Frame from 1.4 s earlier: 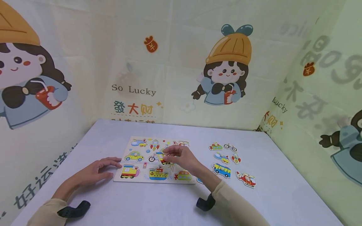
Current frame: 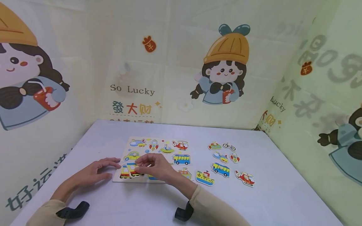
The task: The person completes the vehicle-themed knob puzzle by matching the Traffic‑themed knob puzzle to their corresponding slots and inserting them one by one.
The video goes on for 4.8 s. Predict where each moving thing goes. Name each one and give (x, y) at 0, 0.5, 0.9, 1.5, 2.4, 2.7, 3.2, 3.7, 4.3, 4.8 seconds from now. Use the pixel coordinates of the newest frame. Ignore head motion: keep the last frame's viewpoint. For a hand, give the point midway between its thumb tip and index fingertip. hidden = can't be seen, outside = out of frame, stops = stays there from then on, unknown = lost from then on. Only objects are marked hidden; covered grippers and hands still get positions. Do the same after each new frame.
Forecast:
yellow and red train puzzle piece: (134, 170) (130, 171) (129, 170) stops
right hand: (133, 168) (129, 169) (126, 169) (124, 170) (123, 171) (123, 169) (126, 164) (132, 163) (145, 161) (160, 160)

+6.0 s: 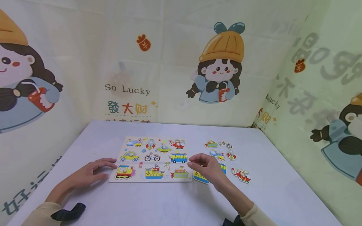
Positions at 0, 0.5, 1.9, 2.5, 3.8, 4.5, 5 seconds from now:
yellow and blue ship puzzle piece: (201, 177) (201, 177) (201, 176) (201, 174) (187, 178) (173, 180) (166, 178)
right hand: (189, 164) (194, 169) (200, 175) (201, 172) (186, 175) (172, 178) (164, 176)

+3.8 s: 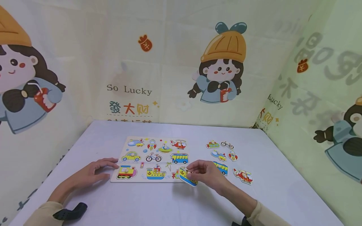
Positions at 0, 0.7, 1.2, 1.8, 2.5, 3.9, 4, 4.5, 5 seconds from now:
yellow and blue ship puzzle piece: (188, 176) (173, 178) (166, 177) (159, 176) (156, 173) stops
right hand: (187, 174) (172, 177) (165, 174) (157, 175) (154, 171) (155, 167) (155, 166) (160, 165) (166, 165)

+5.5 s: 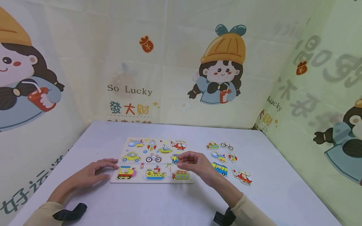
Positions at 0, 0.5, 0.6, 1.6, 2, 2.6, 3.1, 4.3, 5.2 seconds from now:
blue bus puzzle piece: (219, 169) (219, 169) (219, 169) (219, 169) (219, 169) (219, 169) (219, 169) (217, 169) (208, 160)
right hand: (177, 164) (185, 163) (186, 163) (199, 165) (206, 166) (213, 167) (217, 168) (218, 168) (209, 158)

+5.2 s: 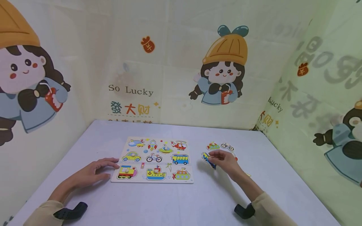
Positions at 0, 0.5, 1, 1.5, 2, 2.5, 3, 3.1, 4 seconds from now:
blue bus puzzle piece: (209, 160) (201, 158) (191, 158) (182, 160) stops
right hand: (209, 158) (201, 157) (190, 156) (180, 158) (178, 158) (177, 159) (179, 158) (180, 157) (194, 151)

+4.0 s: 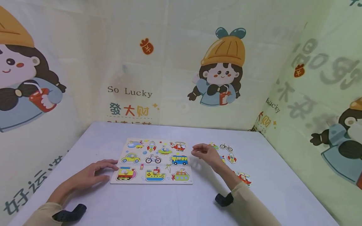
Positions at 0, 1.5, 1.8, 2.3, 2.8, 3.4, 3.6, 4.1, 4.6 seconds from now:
light blue and yellow aircraft puzzle piece: (218, 158) (218, 158) (218, 157) (218, 158) (217, 157) (206, 154) (203, 153) (190, 152) (174, 152)
right hand: (193, 152) (218, 154) (218, 155) (218, 157) (217, 155) (206, 152) (202, 151) (190, 150) (174, 149)

